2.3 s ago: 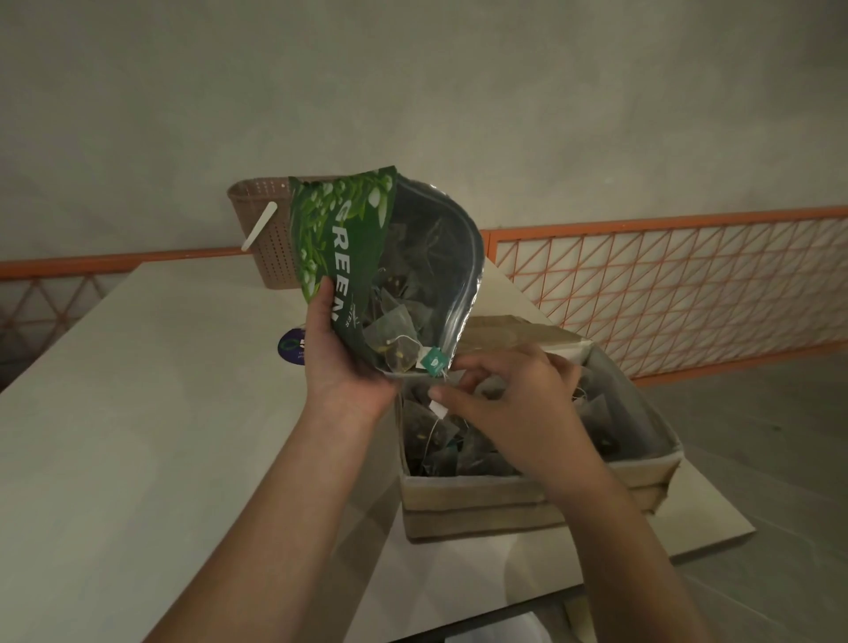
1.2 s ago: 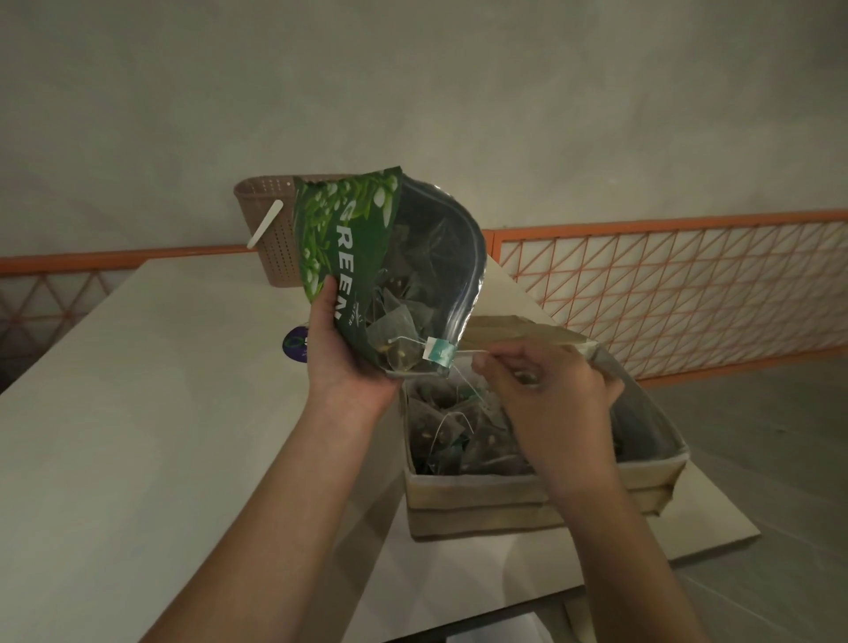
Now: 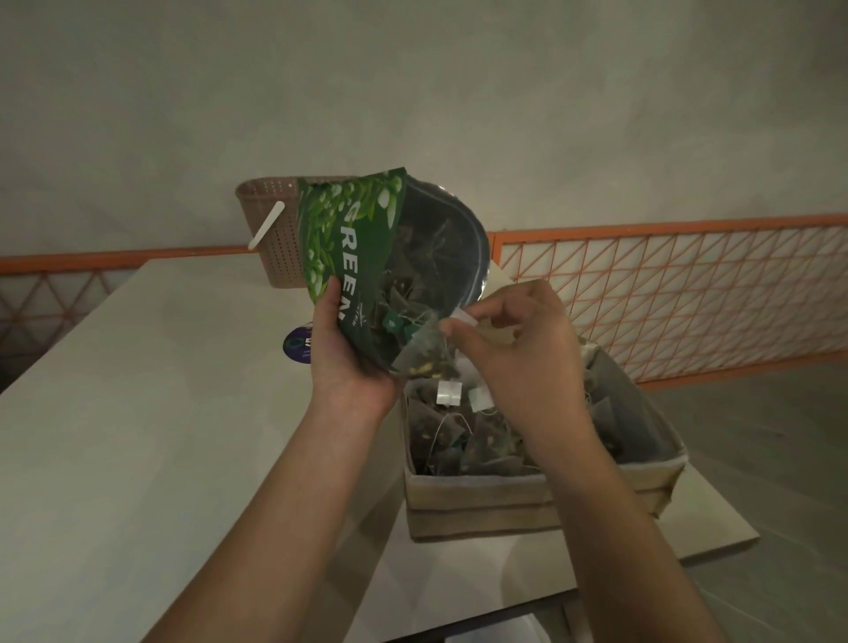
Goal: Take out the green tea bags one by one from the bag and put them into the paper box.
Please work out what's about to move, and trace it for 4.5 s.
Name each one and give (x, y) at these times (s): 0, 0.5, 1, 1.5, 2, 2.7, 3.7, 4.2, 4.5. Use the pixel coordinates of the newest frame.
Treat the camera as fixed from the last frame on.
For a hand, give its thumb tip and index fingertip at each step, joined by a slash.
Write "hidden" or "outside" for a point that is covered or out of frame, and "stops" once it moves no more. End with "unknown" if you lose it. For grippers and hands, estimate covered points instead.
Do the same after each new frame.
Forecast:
pyramid mesh tea bag: (425, 350) (428, 351) (431, 351) (431, 351) (436, 353) (458, 387) (513, 404) hidden hidden
pyramid mesh tea bag: hidden (414, 325) (414, 325) (414, 325) (414, 325) (414, 325) (414, 325) (414, 325) (437, 335)
left hand: (344, 277)/(394, 269) (344, 280)/(393, 269) (341, 277)/(391, 263) (341, 275)/(391, 266) (343, 274)/(391, 264) (341, 277)/(389, 263) (348, 277)/(398, 264) (358, 275)/(407, 264) (361, 278)/(413, 271)
right hand: (442, 318)/(460, 321) (506, 244)/(515, 263) (539, 279)/(548, 287) (499, 322)/(497, 308) (445, 384)/(471, 359) (547, 327)/(524, 344) (481, 428)/(495, 389) (500, 382)/(504, 337) (432, 364)/(444, 315)

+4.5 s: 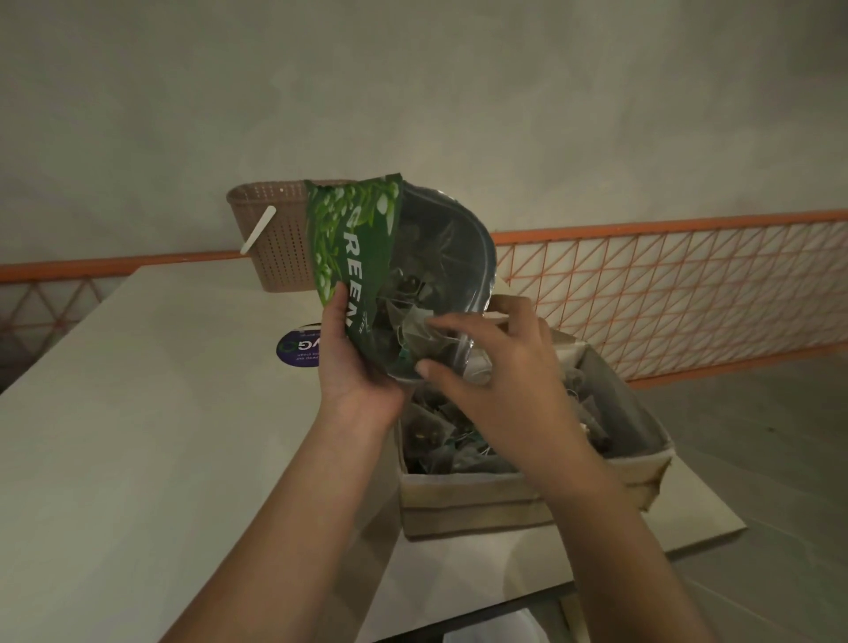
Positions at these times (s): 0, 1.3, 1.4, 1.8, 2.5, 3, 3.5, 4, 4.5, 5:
green tea foil pouch: (398, 274) (390, 276) (392, 277) (394, 276) (403, 275) (374, 274) (389, 275) (390, 254) (402, 251) (385, 259)
pyramid mesh tea bag: hidden (402, 346) (402, 346) (402, 346) (414, 347) (501, 319) hidden hidden hidden hidden
pyramid mesh tea bag: hidden hidden hidden hidden hidden hidden hidden (407, 308) (407, 308) (466, 357)
left hand: (351, 281)/(404, 274) (351, 281)/(396, 270) (353, 280)/(397, 271) (355, 277)/(403, 269) (358, 279)/(408, 272) (333, 274)/(380, 262) (336, 261)/(392, 259) (356, 242)/(417, 245) (352, 249)/(405, 249) (338, 260)/(385, 254)
right hand: (423, 364)/(433, 316) (564, 343)/(541, 308) (550, 356)/(523, 338) (515, 416)/(501, 403) (434, 348)/(436, 303) (490, 323)/(496, 320) (487, 272)/(483, 246) (456, 260)/(460, 226) (439, 289)/(481, 252) (457, 354)/(464, 355)

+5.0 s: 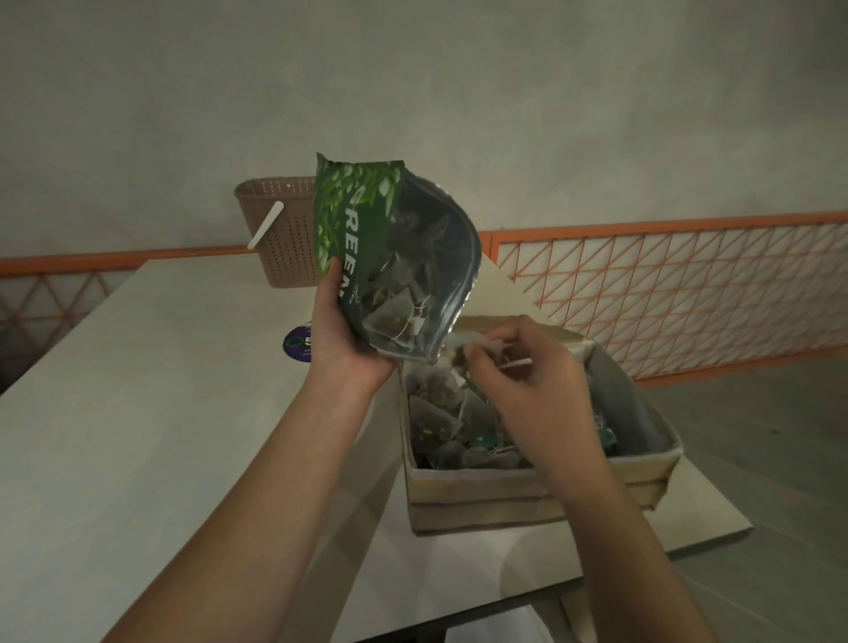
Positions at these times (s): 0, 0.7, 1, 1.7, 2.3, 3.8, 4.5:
green tea foil pouch: (394, 256) (416, 255) (420, 262) (401, 260) (396, 261) (424, 256) (406, 269)
pyramid mesh tea bag: (394, 316) (410, 324) (420, 343) (471, 363) (475, 407) hidden hidden
pyramid mesh tea bag: hidden hidden hidden (386, 292) (386, 292) (386, 292) (431, 347)
left hand: (347, 256)/(393, 251) (362, 257)/(422, 251) (364, 260)/(416, 258) (356, 258)/(407, 251) (352, 260)/(404, 253) (376, 259)/(422, 256) (360, 268)/(410, 261)
right hand: (467, 351)/(473, 352) (417, 333)/(423, 299) (412, 358)/(422, 350) (477, 337)/(485, 325) (454, 387)/(453, 391) (422, 355)/(425, 339) (541, 275)/(533, 278)

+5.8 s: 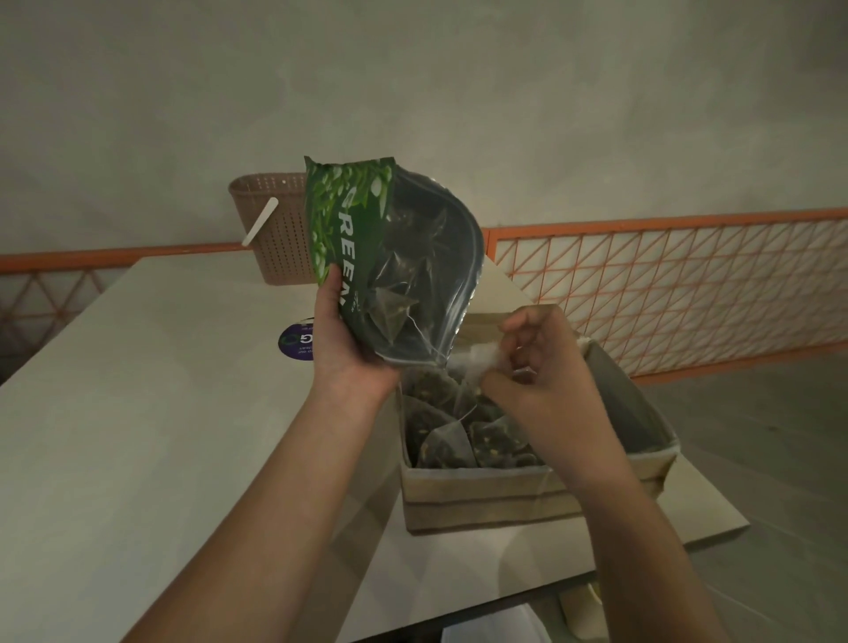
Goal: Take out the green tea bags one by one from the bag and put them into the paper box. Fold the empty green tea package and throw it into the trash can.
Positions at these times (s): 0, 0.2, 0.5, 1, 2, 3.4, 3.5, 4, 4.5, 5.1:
green tea foil pouch: (392, 257) (394, 257) (392, 258) (393, 258) (358, 259) (374, 280) (374, 281) (377, 287) (348, 277) (256, 299)
pyramid mesh tea bag: (391, 313) (391, 313) (391, 313) (395, 325) (448, 430) hidden hidden hidden hidden hidden
left hand: (348, 262)/(400, 251) (347, 261)/(399, 250) (346, 260)/(397, 250) (344, 259)/(402, 252) (320, 268)/(370, 259) (331, 287)/(379, 278) (334, 287)/(379, 279) (332, 295)/(375, 282) (310, 297)/(366, 288) (150, 264)/(134, 245)
right hand: (477, 374)/(499, 329) (483, 372)/(485, 324) (483, 357)/(460, 339) (450, 341)/(445, 314) (506, 338)/(497, 325) (461, 386)/(490, 374) (470, 374)/(506, 356) (479, 406)/(492, 434) (394, 387)/(380, 352) (374, 214)/(359, 202)

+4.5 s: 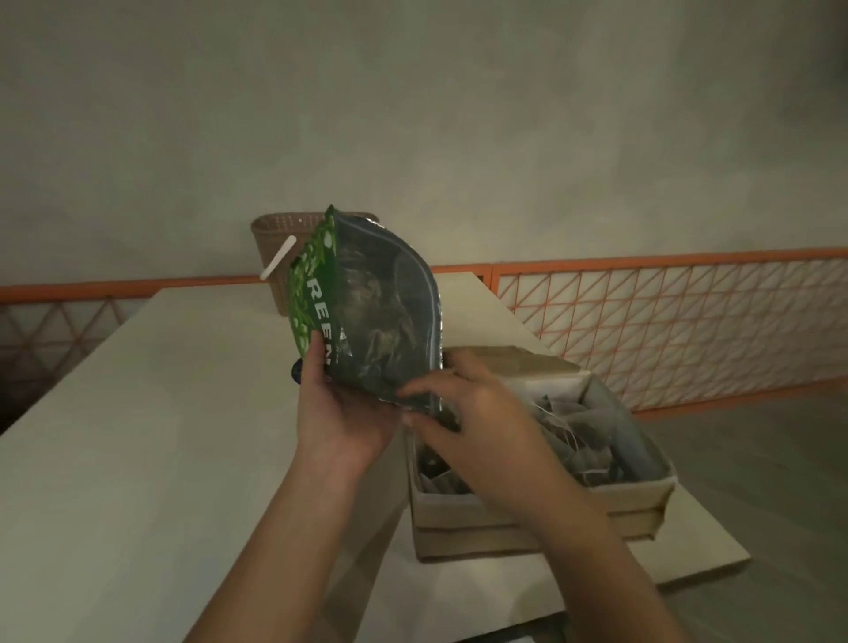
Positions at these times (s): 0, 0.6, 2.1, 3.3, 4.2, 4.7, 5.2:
green tea foil pouch: (366, 312) (288, 331) (155, 433) (184, 373) (215, 407) (211, 411) (215, 474)
left hand: (330, 330)/(380, 322) (192, 299)/(176, 281) (44, 395)/(79, 414) (93, 417)/(97, 450) (154, 432)/(148, 420) (121, 420)/(147, 408) (106, 427)/(124, 421)
right hand: (407, 414)/(395, 381) (394, 258)/(382, 249) (161, 400)/(212, 451) (286, 384)/(282, 409) (277, 399)/(287, 372) (296, 394)/(285, 384) (297, 407)/(291, 395)

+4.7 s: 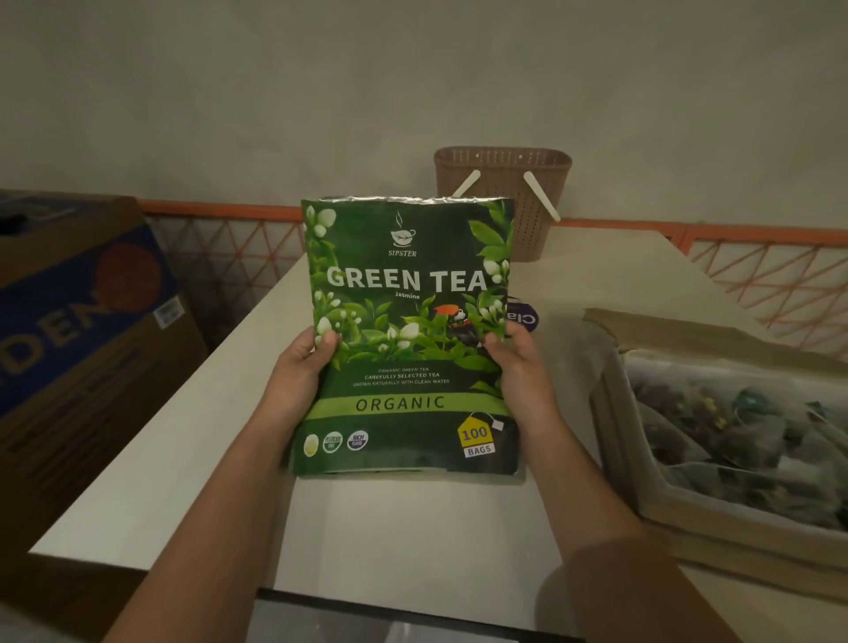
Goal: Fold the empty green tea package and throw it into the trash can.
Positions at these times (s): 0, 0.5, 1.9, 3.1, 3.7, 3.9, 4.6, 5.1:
green tea foil pouch: (407, 338) (404, 398) (416, 355) (378, 255) (457, 70) (512, 28) (534, 78) (588, 57)
left hand: (336, 331)/(354, 325) (319, 335)/(332, 332) (383, 352)/(386, 338) (328, 236)/(348, 222) (387, 70)/(355, 59) (462, 62)/(400, 36) (501, 20)/(505, 35) (573, 30)/(570, 33)
right hand: (486, 338)/(476, 325) (485, 351)/(483, 338) (464, 341)/(450, 320) (456, 229)/(443, 194) (524, 37)/(515, 23) outside/(519, 43) (558, 55)/(556, 45) (631, 54)/(617, 45)

